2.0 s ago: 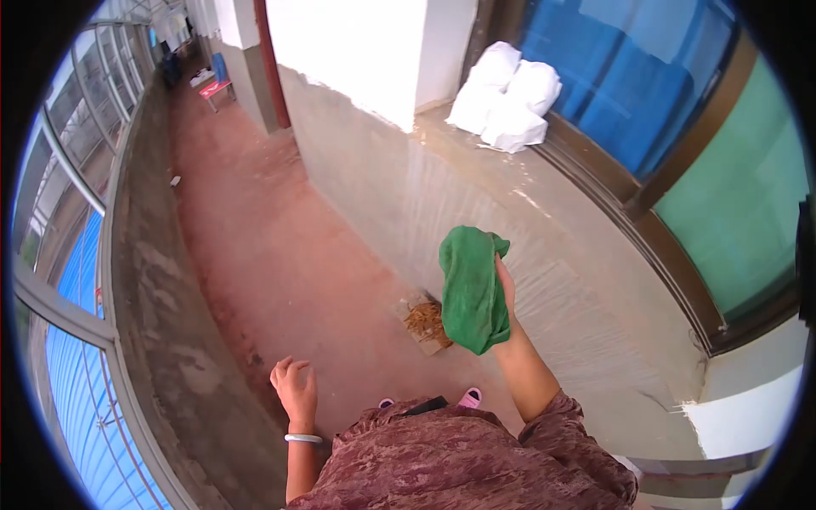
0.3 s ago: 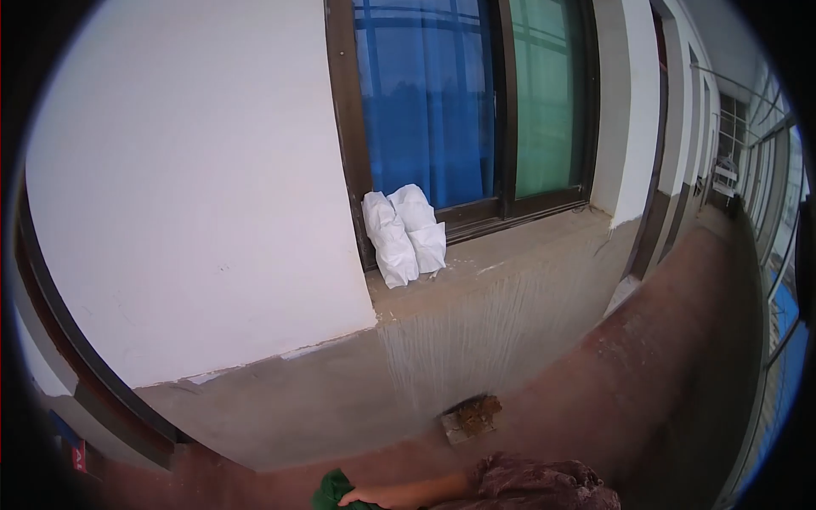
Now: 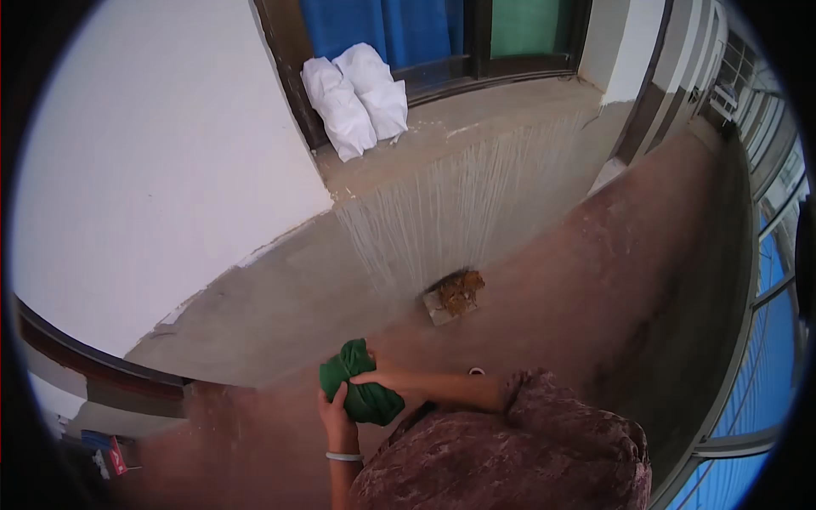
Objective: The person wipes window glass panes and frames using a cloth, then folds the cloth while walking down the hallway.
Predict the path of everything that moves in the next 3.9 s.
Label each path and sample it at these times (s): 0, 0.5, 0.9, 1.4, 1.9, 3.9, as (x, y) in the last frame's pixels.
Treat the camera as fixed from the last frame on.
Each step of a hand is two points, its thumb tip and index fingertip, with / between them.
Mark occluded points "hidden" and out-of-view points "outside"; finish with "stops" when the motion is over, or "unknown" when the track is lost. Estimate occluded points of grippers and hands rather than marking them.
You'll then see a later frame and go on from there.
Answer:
green cloth: (360, 385) (447, 291) (507, 145) (468, 20) outside hidden
left hand: (342, 385)/(334, 375) (420, 290)/(426, 280) (369, 227)/(368, 220) (301, 159)/(290, 146) (304, 132)/(283, 122) unknown
right hand: (353, 378)/(351, 352) (441, 280)/(424, 279) (530, 124)/(495, 119) outside/(469, 2) outside unknown

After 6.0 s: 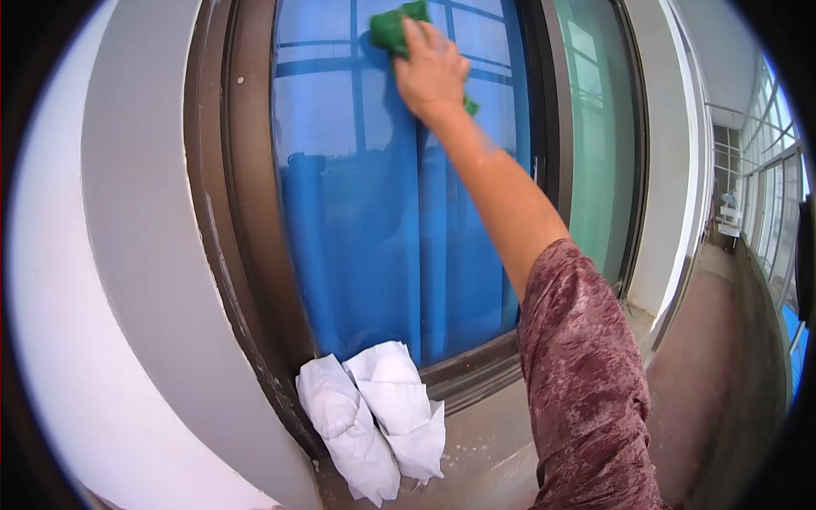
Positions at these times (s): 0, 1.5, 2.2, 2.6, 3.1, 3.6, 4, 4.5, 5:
green cloth: hidden (671, 333) (678, 358) (692, 370) (705, 362) (709, 363) (695, 344) (676, 351) (700, 361)

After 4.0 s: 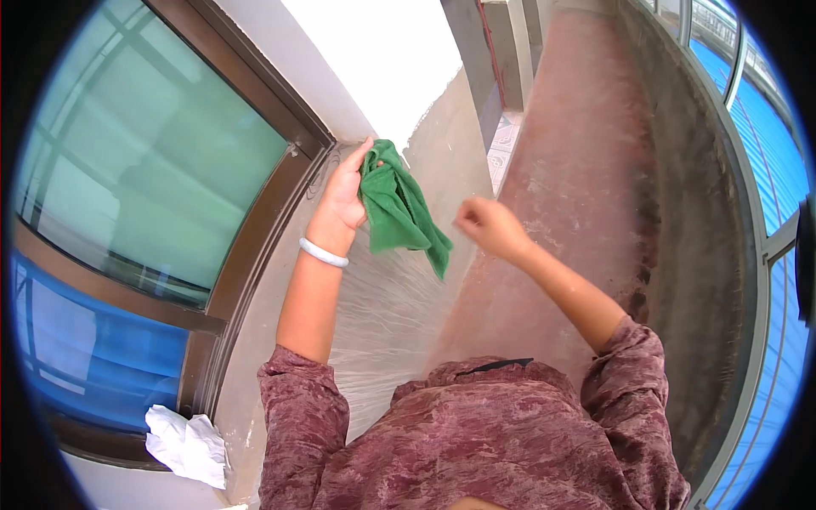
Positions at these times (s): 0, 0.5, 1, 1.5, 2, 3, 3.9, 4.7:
green cloth: (400, 209) (383, 224) (455, 217) (500, 218) (486, 203) (466, 236) (345, 219) (249, 147)
left hand: (372, 138)/(386, 152) (337, 154)/(354, 166) (350, 194)/(365, 200) (384, 218)/(389, 221) (371, 187)/(391, 192) (396, 189)/(407, 178) (300, 199)/(337, 184) (242, 304)/(230, 293)
right hand: (459, 224)/(467, 220) (427, 245)/(432, 235) (539, 159)/(536, 168) (563, 140)/(559, 153) (563, 136)/(564, 150) (504, 190)/(467, 216) (399, 135)/(367, 162) (237, 115)/(223, 123)

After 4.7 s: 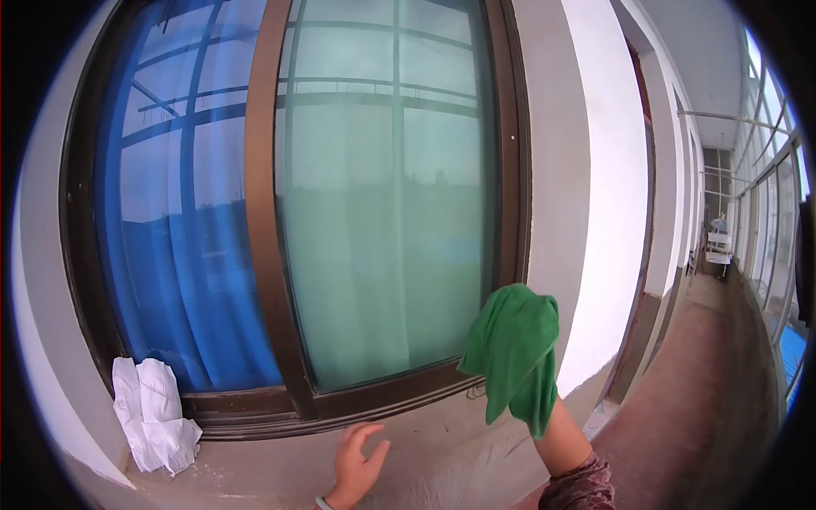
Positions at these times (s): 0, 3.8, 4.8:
green cloth: (515, 351) hidden (497, 329)

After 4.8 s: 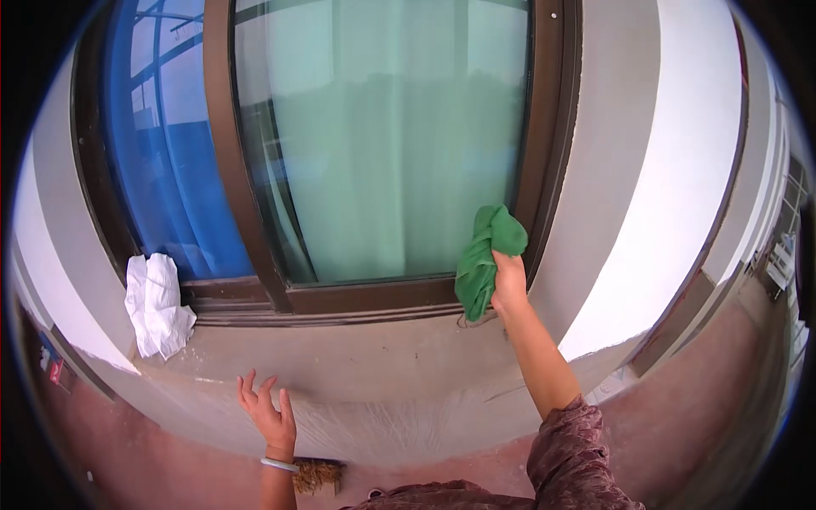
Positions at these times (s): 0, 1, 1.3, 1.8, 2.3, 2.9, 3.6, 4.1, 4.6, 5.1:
green cloth: (486, 258) outside outside (197, 507) (137, 485) (105, 443) (83, 405) (56, 362) (60, 349) (54, 341)
left hand: (282, 392)/(273, 382) outside unknown
right hand: (491, 246)/(495, 228) (192, 507)/(189, 509) (277, 504)/outside (255, 501)/(261, 497) (134, 488)/(137, 480) (124, 460)/(129, 455) (80, 398)/(83, 401) (56, 352)/(56, 356) (61, 339)/(62, 340) (58, 332)/(62, 333)

